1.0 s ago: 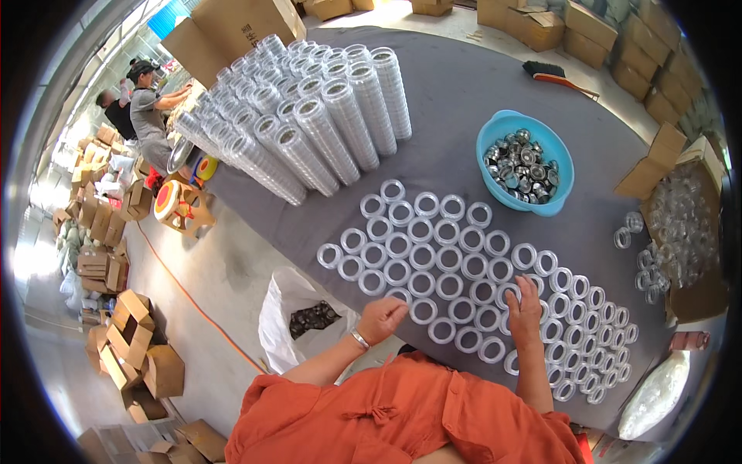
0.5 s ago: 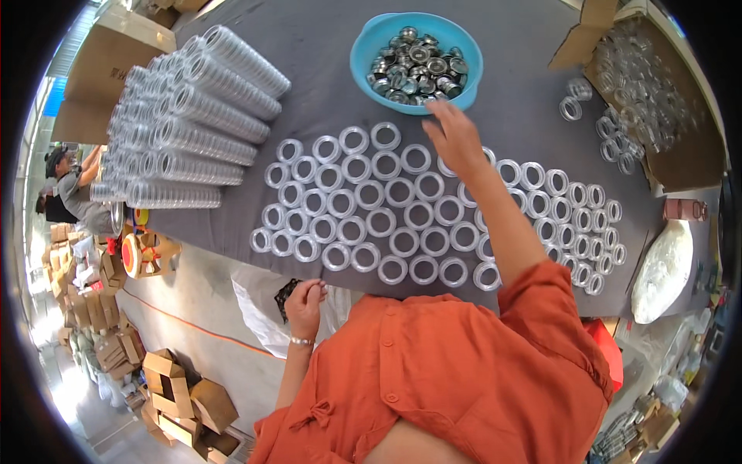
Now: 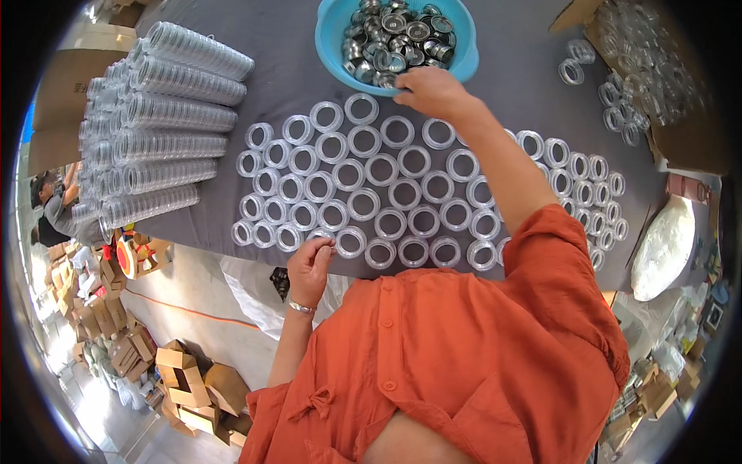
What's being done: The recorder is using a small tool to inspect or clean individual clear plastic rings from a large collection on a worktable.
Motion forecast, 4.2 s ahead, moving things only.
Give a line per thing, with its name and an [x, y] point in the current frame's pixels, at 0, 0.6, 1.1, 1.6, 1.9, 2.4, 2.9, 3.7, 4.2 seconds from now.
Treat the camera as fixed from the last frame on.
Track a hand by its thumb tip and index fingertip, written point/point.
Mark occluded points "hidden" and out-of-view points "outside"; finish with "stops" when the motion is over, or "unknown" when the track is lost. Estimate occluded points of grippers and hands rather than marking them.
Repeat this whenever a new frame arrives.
blue plastic basin of metal parts: [397, 37] [402, 57] [394, 43] stops
red fabric bag: [599, 328] [599, 328] [599, 328] [599, 328] [599, 328] [599, 328] [602, 323] [620, 324] [618, 325]
left hand: [325, 247]/[329, 240] [310, 253]/[316, 247] [338, 241]/[346, 237] [380, 218]/[383, 215] [385, 203]/[385, 200] [376, 181]/[374, 180] stops
right hand: [400, 100]/[407, 89] [395, 72]/[397, 56] [595, 281]/[585, 274] [544, 306]/[546, 311] [549, 310]/[544, 310] [549, 329]/[544, 335] [552, 329]/[558, 331] [556, 335]/[557, 334] [558, 297]/[556, 301]

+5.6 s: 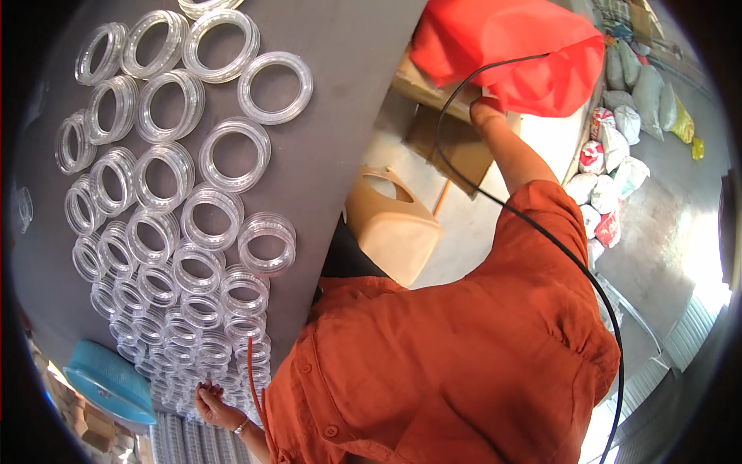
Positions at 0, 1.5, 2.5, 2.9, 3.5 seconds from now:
large brown cardboard box: [452, 93] [439, 110] [451, 126] [439, 154] [386, 376]
red fabric bag: [510, 52] [509, 76] [501, 76] [466, 98] [457, 377]
left hand: [199, 391]/[198, 382] [185, 403]/[182, 394] [204, 411]/[202, 403] [208, 416]/[205, 408] [263, 442]/[260, 437]
right hand: [479, 91]/[482, 78] [504, 174]/[507, 169] [375, 62]/[379, 65] [331, 112]/[328, 108] [309, 364]/[306, 354]

